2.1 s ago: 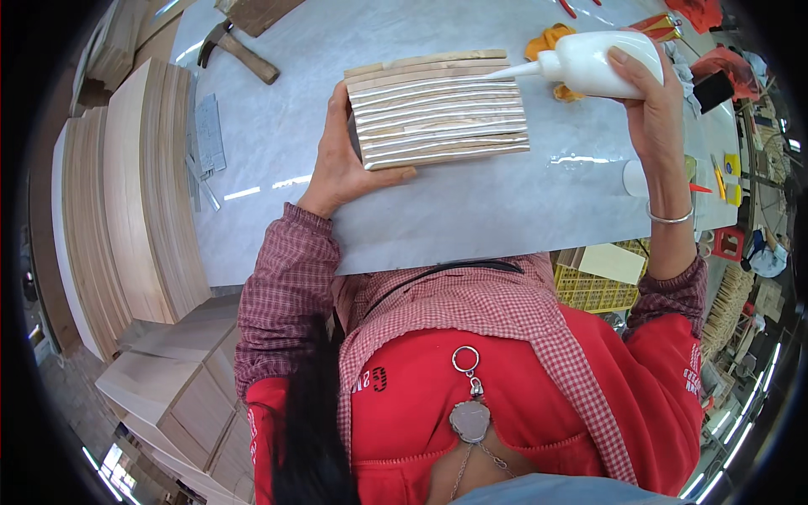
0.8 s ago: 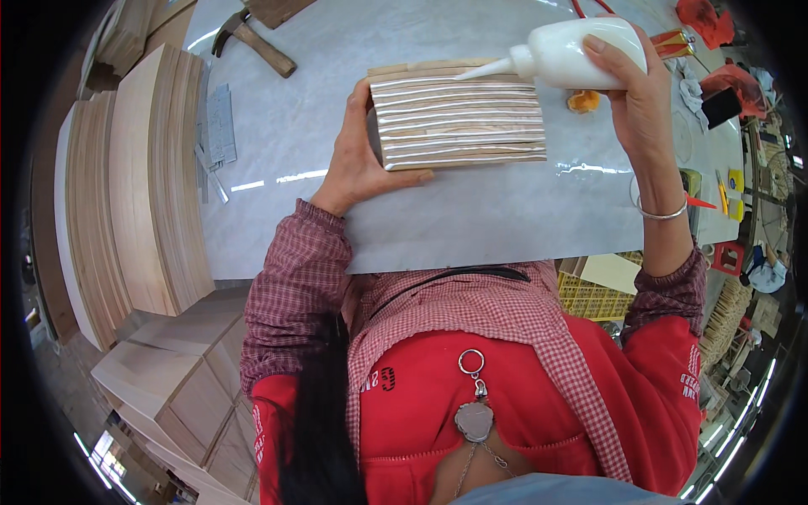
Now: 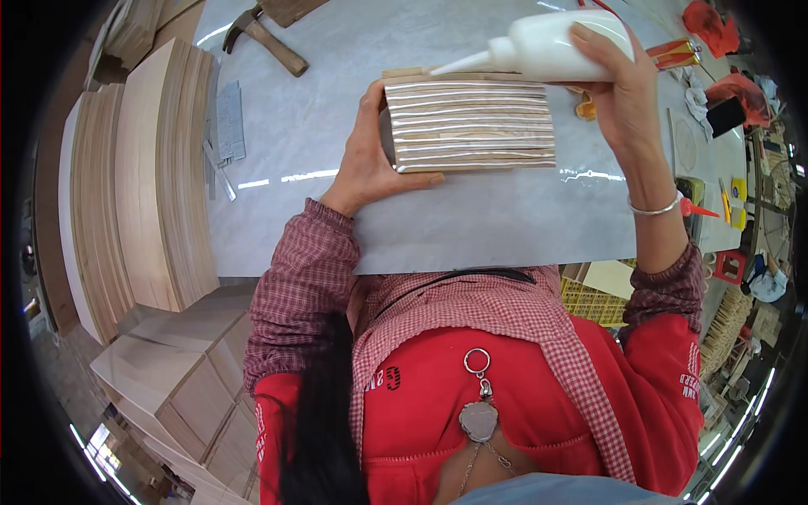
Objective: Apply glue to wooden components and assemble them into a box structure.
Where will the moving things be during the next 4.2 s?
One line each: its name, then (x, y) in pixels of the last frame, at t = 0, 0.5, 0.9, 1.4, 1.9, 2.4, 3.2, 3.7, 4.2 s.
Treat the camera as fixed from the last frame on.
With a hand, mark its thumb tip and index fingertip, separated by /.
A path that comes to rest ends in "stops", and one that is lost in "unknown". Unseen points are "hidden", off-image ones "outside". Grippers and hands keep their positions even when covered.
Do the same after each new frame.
white glue bottle: (563, 47) (536, 34) (623, 71) (616, 63) (511, 26) (601, 58) (657, 125) (656, 123) (657, 116)
stack of small wooden boards with glued edges: (468, 121) (468, 120) (467, 119) (469, 118) (472, 118) (469, 121) (459, 129) (441, 122) (441, 114)
right hand: (581, 28)/(573, 14) (542, 25)/(549, 2) (637, 57)/(632, 42) (636, 57)/(626, 40) (518, 13)/outside (612, 41)/(611, 28) (682, 122)/(660, 107) (681, 124)/(660, 115) (677, 129)/(666, 122)

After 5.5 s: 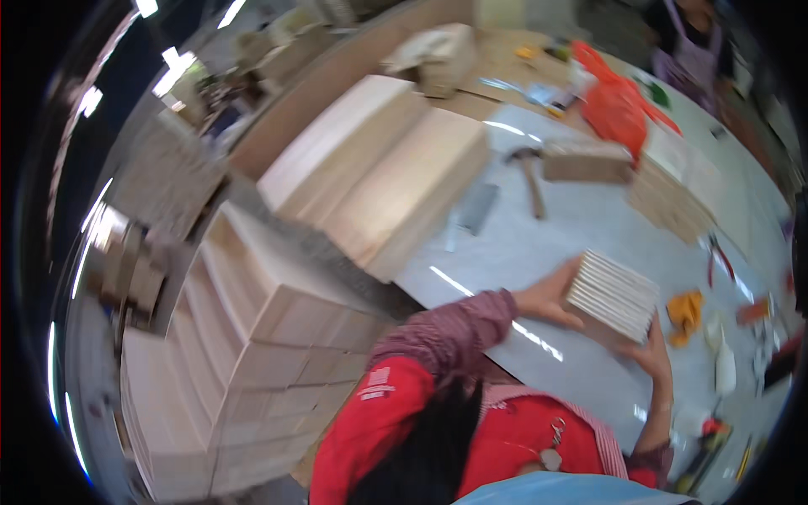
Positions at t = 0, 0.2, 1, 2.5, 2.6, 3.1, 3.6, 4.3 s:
stack of small wooden boards with glued edges: (611, 300) (607, 287) (645, 223) stops
small wooden board: hidden hidden hidden (629, 240) (630, 241) (637, 242) (634, 241) (598, 283)
left hand: (577, 327)/(589, 256) (575, 313)/(588, 247) (621, 237)/(626, 191) (611, 239)/(604, 217) (613, 243)/(604, 219) (615, 252)/(607, 219) (616, 251)/(607, 218) (585, 325)/(589, 289)
right hand: (618, 353)/(641, 299) (621, 335)/(645, 286) (659, 260)/(671, 231) (657, 262)/(658, 265) (659, 259)/(660, 262) (668, 262)/(666, 267) (664, 259)/(665, 266) (592, 317)/(598, 316)

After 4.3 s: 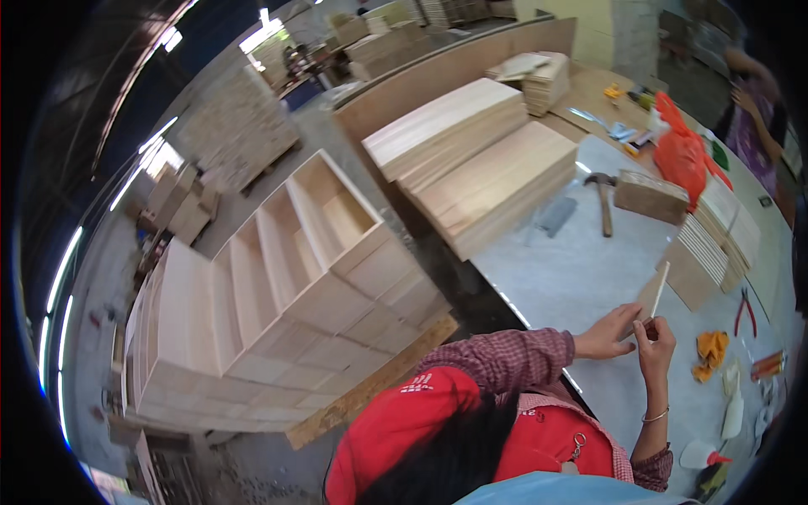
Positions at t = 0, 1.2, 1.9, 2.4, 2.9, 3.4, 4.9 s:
small wooden board: (648, 300) (630, 336) (635, 352) (633, 347) (631, 358) (636, 359) (650, 377)
long wooden board: (499, 177) (499, 177) (499, 177) (499, 172) (498, 174) (505, 163) (525, 184)
left hand: (628, 339)/(639, 306) (505, 336)/(509, 328) (464, 241)/(447, 227) (457, 230)/(441, 221) (447, 231)/(442, 229) (458, 215)/(451, 211) (681, 370)/(657, 294)
right hand: (639, 328)/(643, 329) (658, 352)/(655, 346) (661, 369)/(659, 363) (657, 366)/(656, 361) (654, 378)/(655, 368) (657, 380)/(659, 369) (660, 376)/(658, 369)

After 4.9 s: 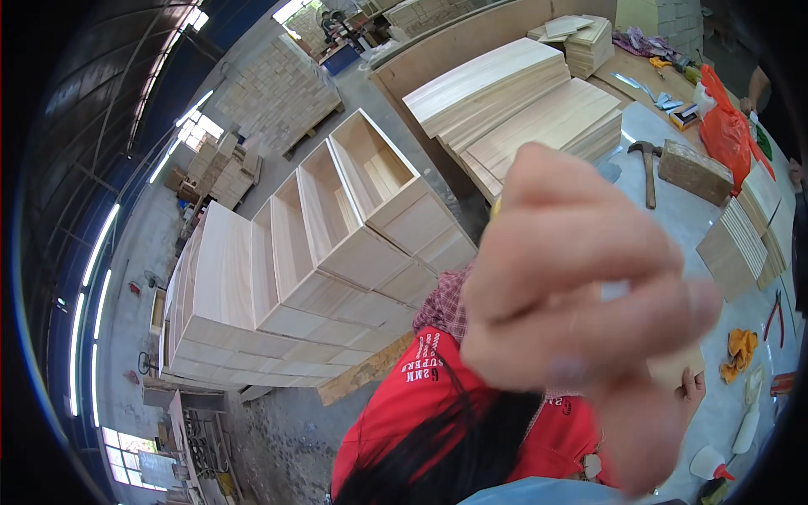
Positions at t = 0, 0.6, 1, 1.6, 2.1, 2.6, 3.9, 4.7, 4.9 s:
small wooden board: (679, 369) (671, 338) (664, 337) (667, 339) (668, 343) (668, 348) (651, 341) (670, 366) (673, 363)
long wooden board: (549, 122) (544, 128) (545, 131) (545, 126) (532, 91) (616, 138) (667, 203) (582, 255) (592, 262)
left hand: (712, 350)/(692, 257) (519, 199)/(504, 175) (516, 193)/(504, 175) (518, 178)/(513, 172) (487, 126)/(480, 125) (552, 184)/(555, 180) (608, 248)/(613, 222) (511, 305)/(518, 282) (521, 288)/(526, 273)
right hand: (689, 369)/(688, 361) (694, 363)/(693, 355) (688, 358)/(687, 351) (689, 361)/(688, 354) (690, 365)/(688, 359) (686, 376)/(686, 372) (668, 370)/(671, 365) (682, 396)/(686, 391) (684, 395)/(687, 389)

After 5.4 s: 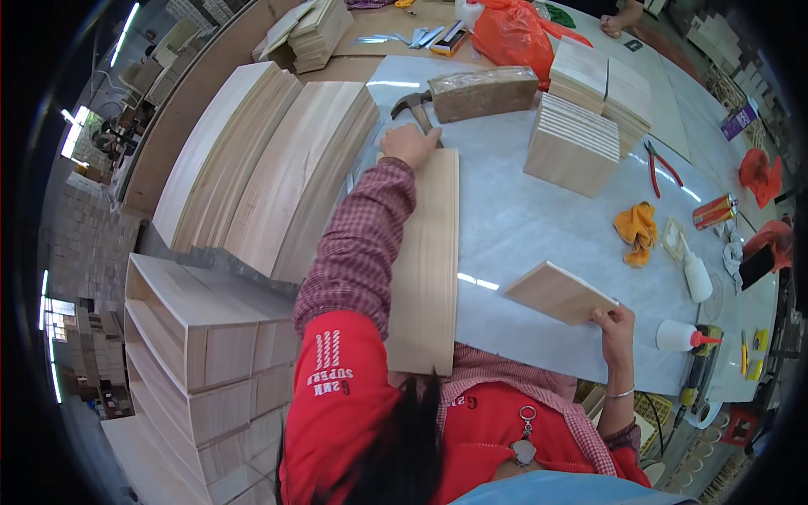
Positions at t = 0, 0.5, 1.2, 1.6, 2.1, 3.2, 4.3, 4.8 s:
small wooden board: (561, 293) (563, 291) (561, 288) (557, 286) (560, 294) (506, 296) (483, 269) (482, 271)
long wooden board: (425, 259) (425, 259) (425, 259) (425, 259) (405, 250) (468, 151) (470, 182) (470, 184)
claw hammer with wooden handle: (420, 116) (413, 84) (392, 100) stops
brown wrapped brick: (484, 93) (484, 93) (472, 81) (464, 76) (473, 78) (473, 78) hidden hidden
left hand: (426, 136)/(411, 138) (425, 98)/(414, 83) (441, 91)/(428, 76) (424, 94)/(407, 80) (359, 322)/(349, 313) (413, 204)/(418, 200) (425, 220)/(424, 206) (425, 226)/(421, 206)
right hand: (593, 314)/(596, 304) (595, 311)/(597, 300) (595, 307)/(597, 299) (590, 303)/(591, 296) (593, 313)/(593, 305) (548, 301)/(549, 299) (523, 266)/(519, 249) (526, 265)/(524, 247)

